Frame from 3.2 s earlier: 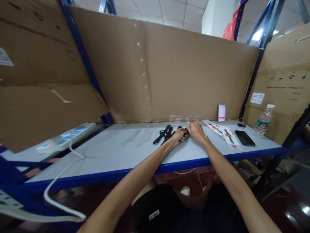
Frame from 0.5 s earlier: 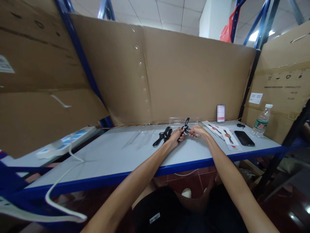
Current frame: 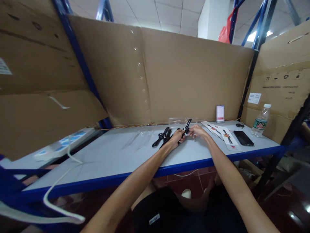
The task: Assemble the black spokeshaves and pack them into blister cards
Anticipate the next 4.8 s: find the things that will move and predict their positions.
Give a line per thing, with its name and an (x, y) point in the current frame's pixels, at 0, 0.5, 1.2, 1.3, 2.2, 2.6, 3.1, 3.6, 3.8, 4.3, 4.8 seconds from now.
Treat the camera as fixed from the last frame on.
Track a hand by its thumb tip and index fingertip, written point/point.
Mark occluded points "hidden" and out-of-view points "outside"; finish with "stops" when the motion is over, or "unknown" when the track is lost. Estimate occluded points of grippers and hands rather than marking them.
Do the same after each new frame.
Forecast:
left hand: (186, 131)/(185, 132) (185, 131)/(184, 132) (186, 132)/(185, 132) (186, 132)/(185, 133) (189, 136)/(185, 135) (186, 133)/(186, 133) (188, 131)/(187, 133) (188, 133)/(187, 133) (187, 133)/(187, 133) (185, 132)/(186, 133) (185, 130)/(185, 133)

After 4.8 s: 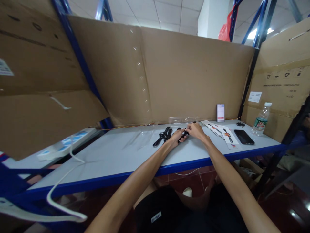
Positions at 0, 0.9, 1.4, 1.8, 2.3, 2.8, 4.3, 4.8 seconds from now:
left hand: (185, 129)/(186, 132) (191, 130)/(188, 133) (192, 131)/(188, 133) (192, 131)/(188, 133) (191, 131)/(187, 133) (189, 130)/(187, 132) (184, 128)/(187, 131) (184, 127)/(188, 130)

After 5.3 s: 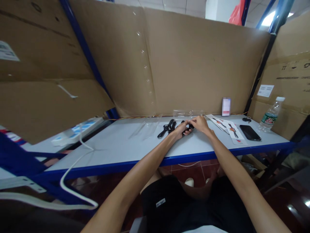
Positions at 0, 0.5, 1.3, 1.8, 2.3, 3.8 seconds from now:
black spokeshave: (190, 126) (190, 125) (190, 125) (190, 124) (187, 123) (188, 117)
left hand: (189, 120)/(193, 124) (189, 120)/(193, 123) (189, 120)/(194, 124) (186, 119)/(189, 123) (185, 118)/(187, 123) (185, 114)/(186, 123)

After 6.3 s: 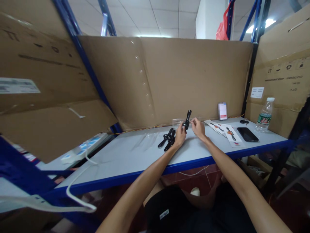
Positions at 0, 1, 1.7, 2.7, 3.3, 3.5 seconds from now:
left hand: (187, 126)/(187, 122) (186, 129)/(186, 124) (182, 123)/(184, 129) (186, 125)/(182, 129) (186, 125)/(183, 129) (188, 127)/(186, 129)

